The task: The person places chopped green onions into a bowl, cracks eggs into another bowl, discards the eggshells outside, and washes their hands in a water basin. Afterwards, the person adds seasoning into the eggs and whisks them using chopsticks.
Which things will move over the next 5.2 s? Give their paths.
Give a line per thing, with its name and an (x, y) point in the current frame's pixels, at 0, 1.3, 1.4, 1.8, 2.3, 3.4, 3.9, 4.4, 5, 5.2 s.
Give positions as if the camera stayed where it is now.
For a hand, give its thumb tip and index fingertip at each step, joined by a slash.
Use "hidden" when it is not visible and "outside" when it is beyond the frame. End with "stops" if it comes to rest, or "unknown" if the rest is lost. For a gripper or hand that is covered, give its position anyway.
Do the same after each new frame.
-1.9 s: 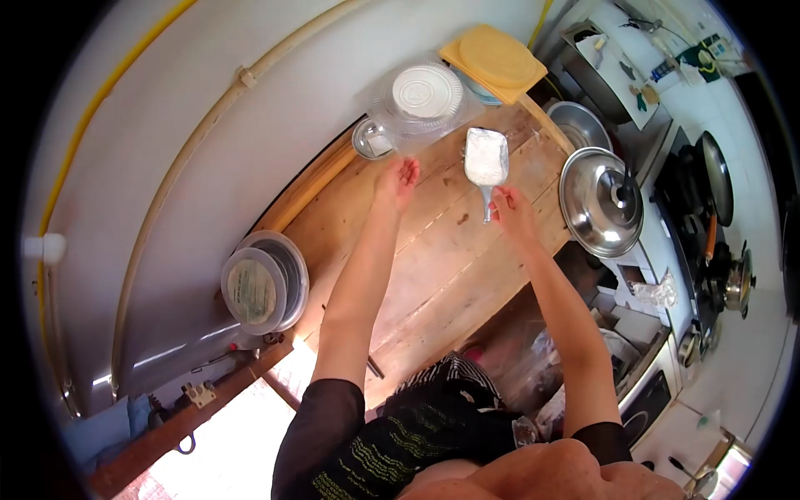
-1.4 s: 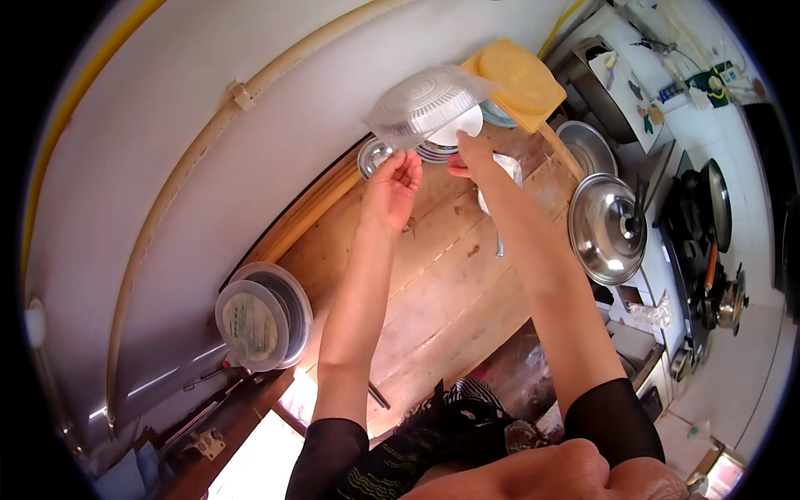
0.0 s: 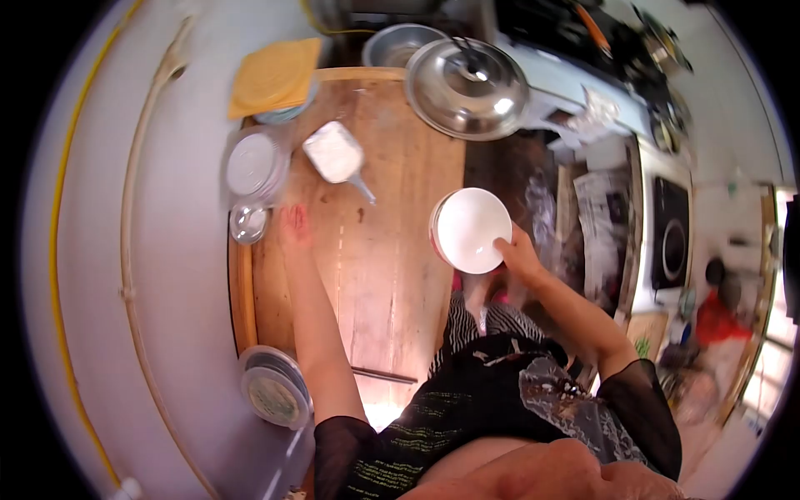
large white bowl: (474, 230) (611, 413) (605, 420) (591, 442) (575, 459) (596, 446) (612, 435) (634, 395) (646, 361) (643, 358)
small white bowl: (440, 230) (626, 403) (620, 408) (608, 432) (611, 431) (617, 415) stops
wooden cutting board: (645, 340) (645, 340) (645, 340) (645, 340) (645, 340) (645, 340) (645, 340) (645, 340) (645, 340) (630, 352)
left hand: (283, 207)/(287, 205) (624, 396)/(616, 397) (618, 403)/(611, 405) (603, 424)/(596, 423) (610, 420)/(607, 418) (610, 408)/(607, 410) (636, 387)/(623, 393) (634, 366)/(633, 364) (643, 359)/(645, 347) (641, 359)/(642, 346)
right hand: (497, 241)/(492, 222) (607, 425)/(605, 419) (599, 430)/(598, 426) (589, 453)/(584, 452) (572, 466)/(569, 463) (593, 454)/(591, 450) (610, 442)/(608, 438) (631, 406)/(628, 401) (650, 380)/(648, 377) (649, 366)/(652, 364)

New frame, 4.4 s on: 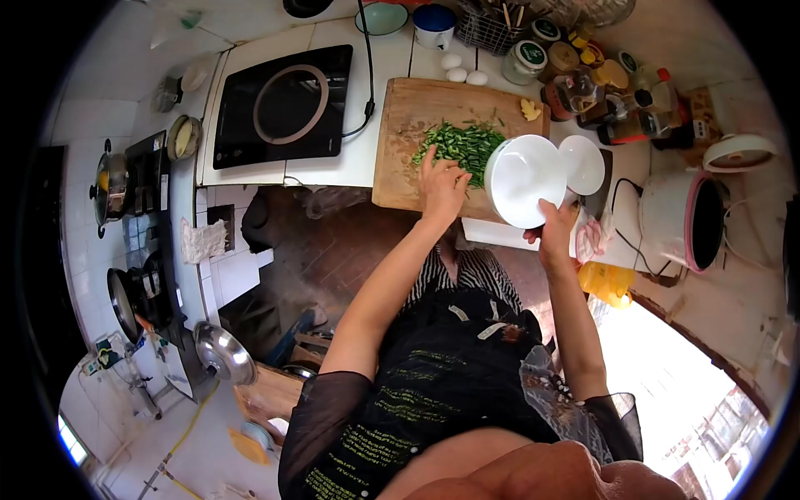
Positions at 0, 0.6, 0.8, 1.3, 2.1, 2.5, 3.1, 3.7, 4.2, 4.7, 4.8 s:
large white bowl: (526, 181) (450, 159) (441, 170) (429, 179) (408, 200) (404, 217) (427, 206) (394, 216) (389, 208) (415, 200) (416, 202)
chopped green onions: (461, 146) (461, 146) (461, 146) (461, 146) (447, 172) (443, 175) (451, 167) (394, 217) (389, 209) (414, 200) (416, 203)
wooden cutting board: (458, 147) (458, 147) (457, 153) (456, 169) stops
left hand: (465, 176)/(463, 175) (434, 187)/(420, 164) (429, 196)/(415, 179) (420, 207)/(404, 191) (406, 230)/(388, 215) (400, 245)/(382, 231) (420, 230)/(398, 215) (390, 246)/(372, 230) (385, 234)/(366, 220) (409, 225)/(394, 207) (404, 231)/(391, 210)
right hand: (543, 200)/(537, 193) (506, 126)/(506, 120) (495, 95)/(494, 84) (490, 111)/(489, 102) (458, 197)/(450, 167) (461, 198)/(452, 168) (453, 191)/(444, 170) (421, 179)/(419, 151) (444, 180)/(435, 165) (434, 180)/(428, 168) (473, 147)/(469, 140)

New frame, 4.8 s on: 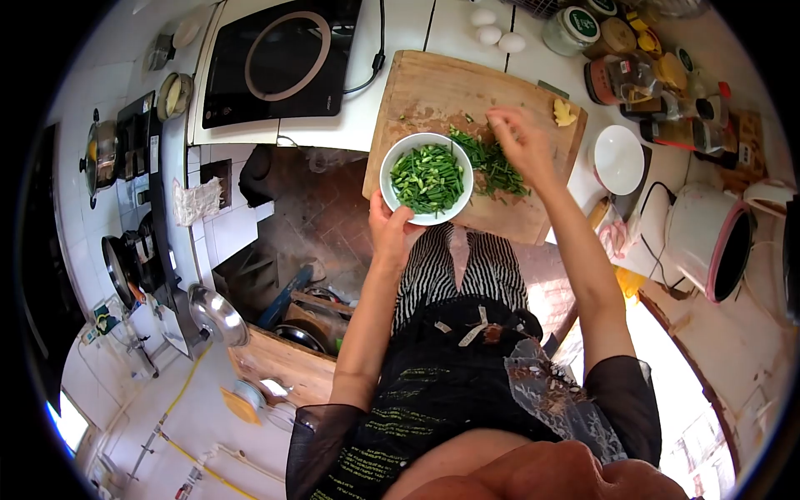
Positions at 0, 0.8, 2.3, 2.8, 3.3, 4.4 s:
large white bowl: (426, 179) (379, 240) (409, 224) (415, 221) stops
chopped green onions: (426, 179) (364, 247) (335, 266) (359, 247) (369, 247) (375, 259)
left hand: (409, 212)/(396, 185) (365, 273)/(353, 249) (402, 235)/(396, 222) (402, 239)/(395, 220) stops
right hand: (501, 121)/(497, 112) (473, 155)/(492, 129) (396, 212)/(396, 203) (392, 187)/(389, 173) (434, 123)/(434, 111) (420, 215)/(413, 199)

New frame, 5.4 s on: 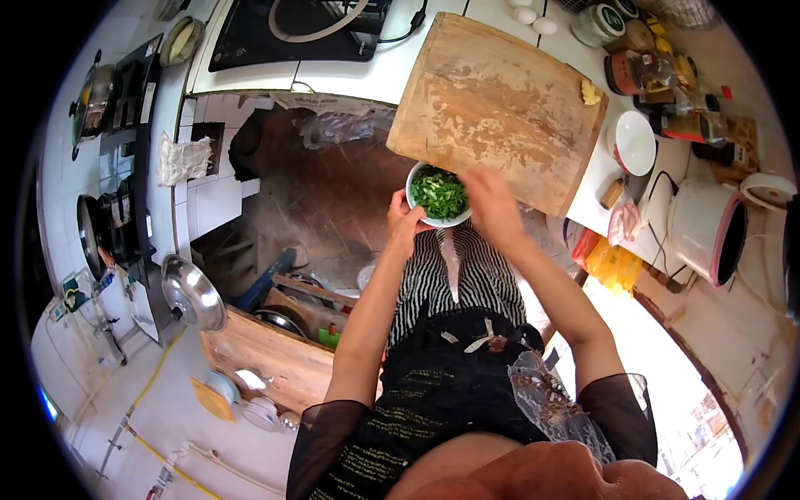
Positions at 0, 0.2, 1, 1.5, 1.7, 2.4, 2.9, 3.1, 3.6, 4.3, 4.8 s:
large white bowl: (440, 194) (445, 195) (437, 195) (440, 218) (490, 224) (602, 183) (601, 176) (605, 173) (606, 171) (625, 175) (625, 175)
chopped green onions: (440, 194) (445, 195) (437, 194) (440, 221) (493, 227) (607, 188) (605, 180) (610, 175) (610, 172) (628, 170) (628, 170)
cleaver with wooden handle: (638, 181) (638, 181) (638, 181) (638, 181) (638, 181) (638, 181) (640, 165) (637, 167) (639, 168) (653, 169) (653, 169)
left hand: (423, 212)/(416, 192) (426, 213)/(419, 193) (418, 216)/(412, 196) (420, 241)/(421, 217) (461, 242)/(466, 214) (598, 198)/(592, 178) (598, 190)/(589, 172) (600, 186)/(591, 170) (600, 185)/(592, 168) (637, 180)/(634, 195) (639, 146)/(650, 175)
right hand: (474, 197)/(468, 172) (514, 174)/(515, 148) (471, 203)/(468, 188) (465, 226)/(463, 217) (554, 210)/(556, 211) (631, 159)/(619, 157) (631, 188)/(625, 195) (613, 197)/(612, 200) (611, 200)/(607, 205) (677, 195)/(668, 176) (664, 192)/(664, 172)

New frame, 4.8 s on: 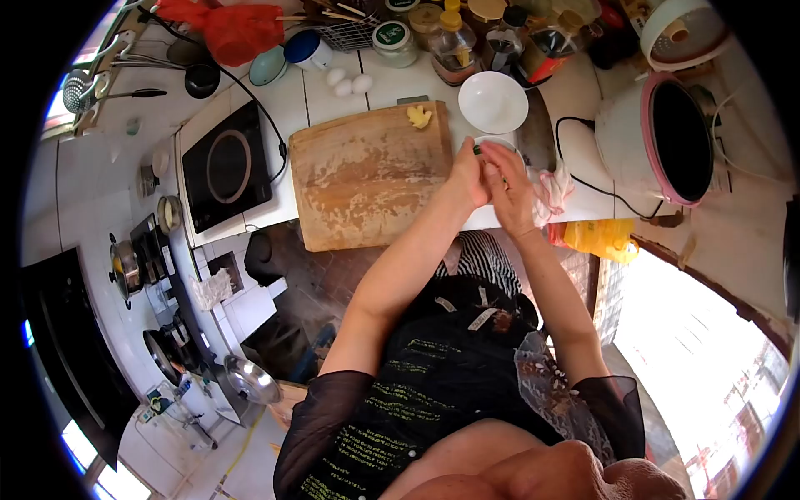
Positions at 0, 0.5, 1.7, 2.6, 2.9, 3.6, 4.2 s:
white egg: (361, 84) (361, 84) (361, 84) (361, 84) (358, 84) (502, 160) (541, 135)
white egg: (342, 87) (342, 87) (342, 87) (342, 87) (339, 86) (355, 69) (356, 82)
left hand: (465, 135)/(505, 149) (463, 140)/(489, 155) (345, 239)/(342, 212) (329, 171)/(322, 151) (336, 89)/(328, 66) (360, 78)/(353, 60) (359, 89)/(356, 72)
right hand: (492, 170)/(483, 150) (511, 167)/(511, 157) (451, 239)/(463, 245) (358, 92)/(349, 80) (365, 85)/(352, 77) (506, 141)/(501, 144) (523, 123)/(530, 131)

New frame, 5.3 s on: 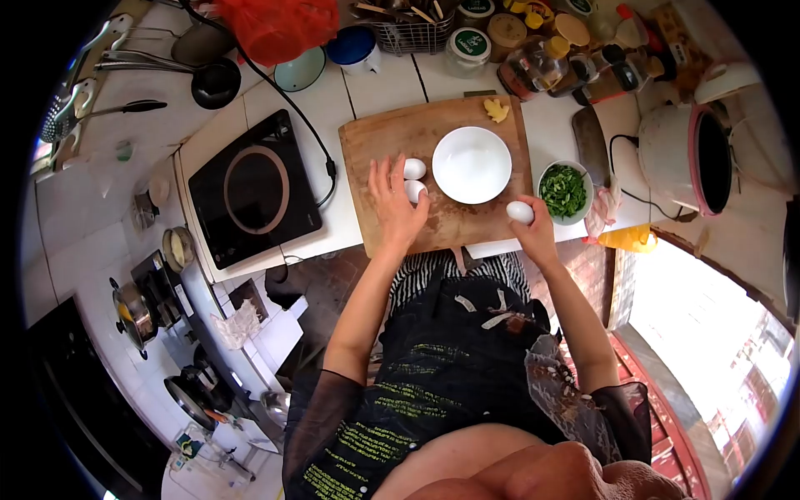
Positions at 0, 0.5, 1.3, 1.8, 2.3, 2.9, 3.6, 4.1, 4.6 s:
white egg: (520, 212) (517, 202) (473, 164) (471, 162) (472, 163) (481, 167) (494, 172) (486, 160) (477, 172)
left hand: (421, 192)/(404, 159) (437, 183)/(421, 156) (475, 178)/(467, 156) (476, 175)/(464, 155) (475, 177)/(466, 148) (463, 190)/(469, 162) (469, 192)/(477, 165) (468, 181)/(461, 152) (456, 186)/(457, 168)
right hand: (514, 219)/(523, 198) (516, 206)/(516, 190) (486, 176)/(476, 150) (479, 174)/(473, 150) (480, 177)/(471, 148) (514, 183)/(493, 160) (530, 187)/(511, 164) (512, 176)/(504, 141) (493, 187)/(497, 153)

